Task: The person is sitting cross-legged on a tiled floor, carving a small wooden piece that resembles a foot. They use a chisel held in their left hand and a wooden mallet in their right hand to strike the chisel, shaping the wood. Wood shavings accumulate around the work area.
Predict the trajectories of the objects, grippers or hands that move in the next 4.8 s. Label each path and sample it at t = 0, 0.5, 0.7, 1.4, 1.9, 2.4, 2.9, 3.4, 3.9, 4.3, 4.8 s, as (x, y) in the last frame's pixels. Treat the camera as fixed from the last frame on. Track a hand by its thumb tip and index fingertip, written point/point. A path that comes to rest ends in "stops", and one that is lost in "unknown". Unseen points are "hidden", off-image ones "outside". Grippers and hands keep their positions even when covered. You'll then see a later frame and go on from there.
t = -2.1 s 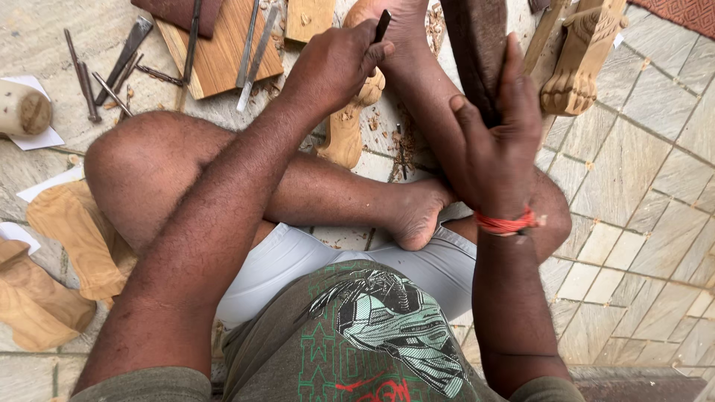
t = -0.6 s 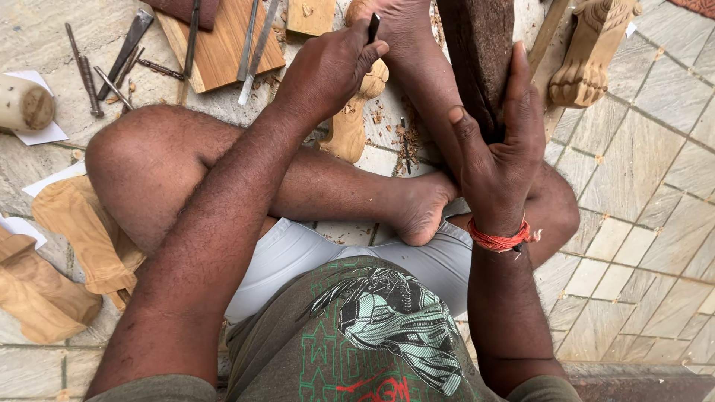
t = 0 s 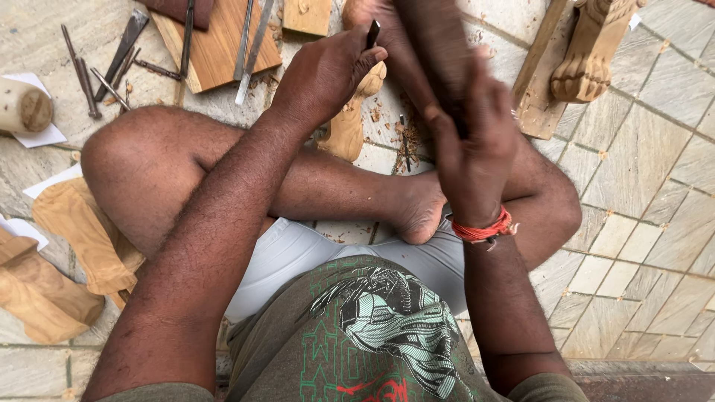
dark wooden mallet: (438, 54) (430, 53) (471, 64) (451, 63) (418, 58) (426, 61) (427, 59) (469, 72) (514, 117) (518, 116) (502, 121)
wide flat steel chisel: (372, 36) (374, 42) (369, 40) (366, 40) (366, 44) (363, 46) (368, 43) (363, 30) (240, 5) (237, 31) (237, 31)
thin dark steel chisel: (187, 38) (187, 38) (187, 38) (187, 38) (187, 38) (187, 38) (187, 38) (187, 38) (187, 38) (187, 38) (220, 16)
left hand: (386, 59)/(364, 50) (386, 62)/(364, 59) (384, 60)/(362, 53) (380, 61)/(362, 44) (379, 61)/(368, 54) (377, 61)/(363, 53) (379, 62)/(366, 59) (367, 50)/(351, 70) (232, 31)/outside (172, 40)/(171, 30) (212, 59)/(193, 42)
right hand: (433, 108)/(486, 58) (431, 115)/(475, 52) (447, 114)/(514, 59) (444, 113)/(502, 61) (421, 115)/(461, 58) (426, 113)/(470, 61) (424, 120)/(469, 55) (459, 133)/(507, 81) (507, 133)/(508, 103) (509, 132)/(509, 99) (493, 143)/(499, 107)

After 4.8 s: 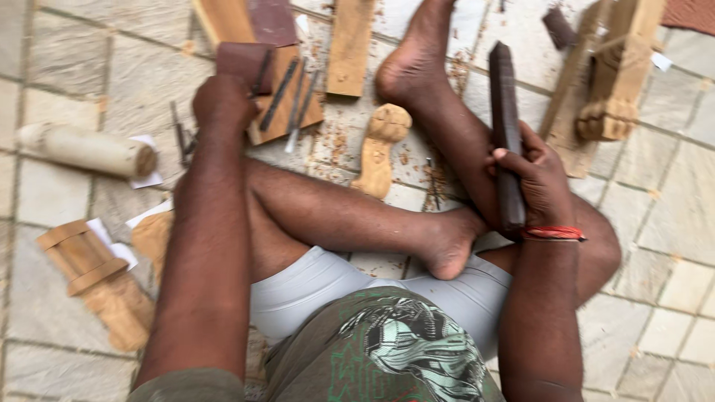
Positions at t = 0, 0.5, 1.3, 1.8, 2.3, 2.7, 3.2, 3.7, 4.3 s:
dark wooden mallet: (506, 134) (475, 120) (442, 75) (446, 80) (480, 87) (467, 106) (495, 116) (468, 112) (446, 105)
thin dark steel chisel: (261, 76) (386, 61) (393, 66) (398, 67) (402, 76) (386, 66) (398, 82) stops
left hand: (259, 109)/(246, 98) (386, 88)/(383, 79) (390, 92)/(388, 71) (390, 100)/(384, 84) (388, 106)/(391, 81) (383, 97)/(384, 88) (385, 109)/(389, 76) (384, 109)/(388, 83) (385, 108)/(382, 97)
right hand: (497, 154)/(503, 122) (471, 175)/(491, 125) (447, 128)/(472, 59) (450, 128)/(477, 62) (457, 122)/(516, 64) (450, 162)/(499, 108) (460, 158)/(529, 103) (442, 147)/(510, 103) (432, 169)/(485, 111)

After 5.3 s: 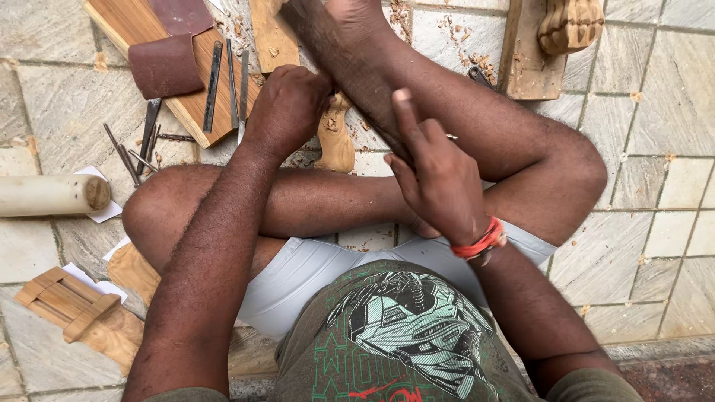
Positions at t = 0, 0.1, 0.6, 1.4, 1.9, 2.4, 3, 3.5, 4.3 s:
dark wooden mallet: (349, 76) (360, 70) (393, 68) (376, 75) (456, 117) (542, 106) (446, 72) (414, 66) (417, 71)
thin dark steel chisel: (334, 85) (334, 81) (337, 72) (323, 80) (298, 88) (326, 70) (319, 35) (333, 37) (345, 46)
left hand: (328, 90)/(324, 89) (327, 94)/(324, 87) (328, 96)/(324, 84) (327, 99)/(326, 81) (321, 98)/(317, 87) (325, 79)/(319, 67) (333, 64)/(331, 44) (332, 74)/(330, 47) (336, 76)/(334, 66)
right hand: (390, 162)/(406, 93) (390, 158)/(418, 85) (395, 139)/(445, 73) (405, 161)/(424, 81) (465, 220)/(489, 133) (500, 183)/(509, 144) (424, 118)/(474, 40) (389, 112)/(441, 43) (399, 113)/(448, 56)

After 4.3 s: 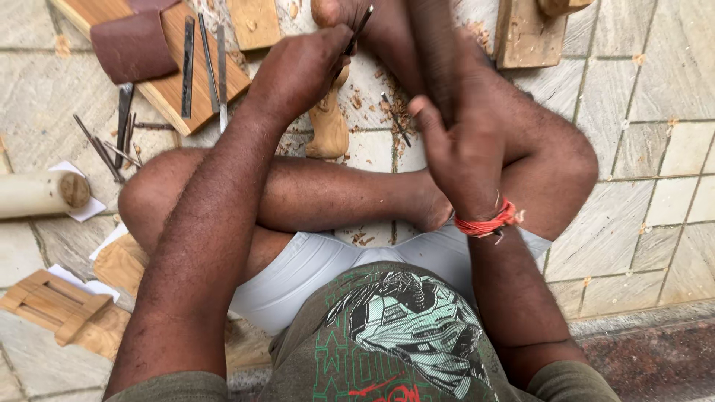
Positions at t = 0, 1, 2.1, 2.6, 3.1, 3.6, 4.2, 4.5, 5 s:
dark wooden mallet: (436, 58) (500, 62) (514, 66) (509, 63) (504, 65) (502, 61) (493, 61) (489, 45) (475, 27)
wide flat steel chisel: (188, 67) (188, 67) (188, 67) (187, 60) (213, 70) (310, 17) (335, 20) stops
thin dark steel chisel: (359, 31) (223, 32) (190, 38) stops
left hand: (346, 58)/(343, 47) (236, 62)/(222, 55) (194, 93)/(177, 97) (196, 90)/(174, 98) (229, 83)/(220, 71) (337, 47)/(326, 35) (343, 38)/(345, 22) (345, 37)/(350, 15) (346, 44)/(352, 28)
right hand: (415, 102)/(471, 44) (479, 121)/(501, 75) (488, 108)/(509, 63) (483, 105)/(509, 62) (478, 102)/(507, 57) (476, 99)/(506, 54) (465, 97)/(500, 52) (462, 85)/(511, 16) (447, 64)/outside

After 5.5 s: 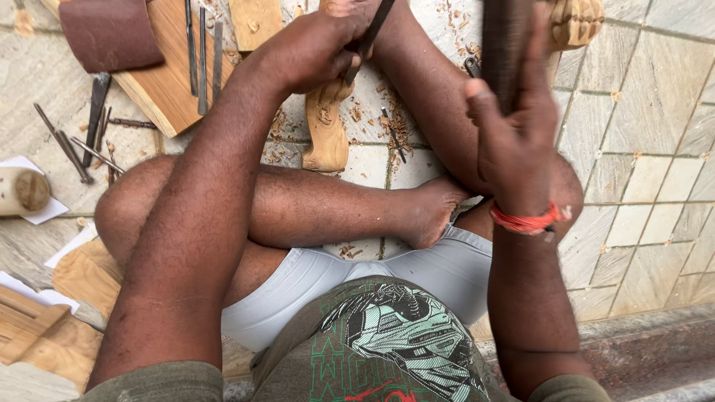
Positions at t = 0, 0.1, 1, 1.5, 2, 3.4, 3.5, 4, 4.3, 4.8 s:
dark wooden mallet: (505, 54) (437, 50) (457, 59) (422, 55) (458, 65) (511, 109) (512, 107) (507, 98) (504, 100) (494, 88)
wide flat steel chisel: (370, 39) (369, 35) (357, 39) (361, 50) (361, 37) (282, 10) (255, 8) (247, 31) (331, 37) (366, 36)
left hand: (357, 57)/(365, 37) (357, 60)/(365, 37) (349, 67)/(349, 60) (350, 62)/(350, 53) (350, 62)/(348, 57) (288, 44)/(285, 32) (259, 46)/(255, 33) (262, 59)/(256, 52) (339, 65)/(337, 55) (347, 61)/(349, 50)
right hand: (463, 89)/(543, 0) (442, 102)/(489, 17) (432, 113)/(503, 41) (425, 126)/(475, 47) (430, 118)/(501, 41) (488, 128)/(522, 85) (490, 127)/(519, 85) (484, 126)/(507, 85) (480, 123)/(507, 80) (448, 135)/(520, 71)

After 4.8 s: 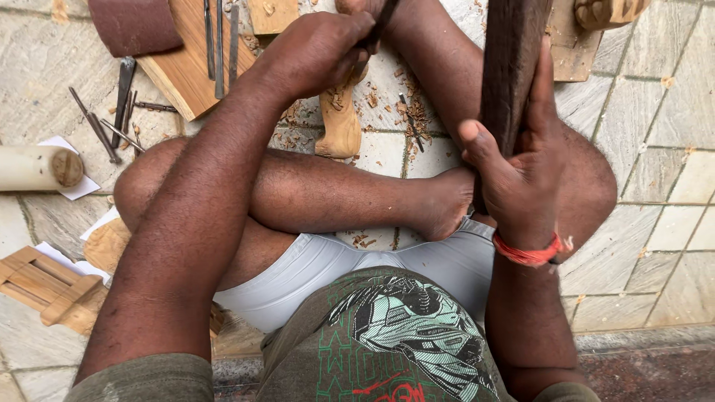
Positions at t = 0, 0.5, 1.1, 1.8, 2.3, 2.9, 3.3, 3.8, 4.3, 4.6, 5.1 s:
dark wooden mallet: (512, 78) (504, 75) (425, 66) (426, 67) (515, 91) (547, 80) (535, 77) (531, 79) (529, 82) (523, 85) (489, 47)
wide flat steel chisel: (381, 22) (378, 24) (369, 43) (374, 44) (319, 34) (308, 113) (308, 113) (308, 113) (308, 113) (308, 113) hidden
thin dark steel chisel: (209, 39) (209, 39) (209, 39) (209, 39) (209, 39) (209, 39) (218, 15) (230, 11) (361, 18) (367, 27) (369, 36)
left hand: (361, 49)/(363, 37) (364, 50)/(363, 37) (359, 50)/(361, 32) (363, 58)/(359, 57) (304, 28)/(301, 25) (226, 43)/(216, 37) (198, 38)/(180, 7) (211, 43)/(193, 36) (357, 23)/(352, 7) (363, 35)/(354, 16) (367, 39)/(360, 25)
right hand: (459, 129)/(542, 60) (455, 123)/(547, 66) (428, 139)/(477, 56) (428, 142)/(477, 64) (502, 135)/(539, 73) (520, 118)/(538, 70) (515, 117)/(534, 73) (510, 116)/(532, 68) (503, 109)/(541, 59) (496, 111)/(539, 58) (464, 73)/(486, 25)

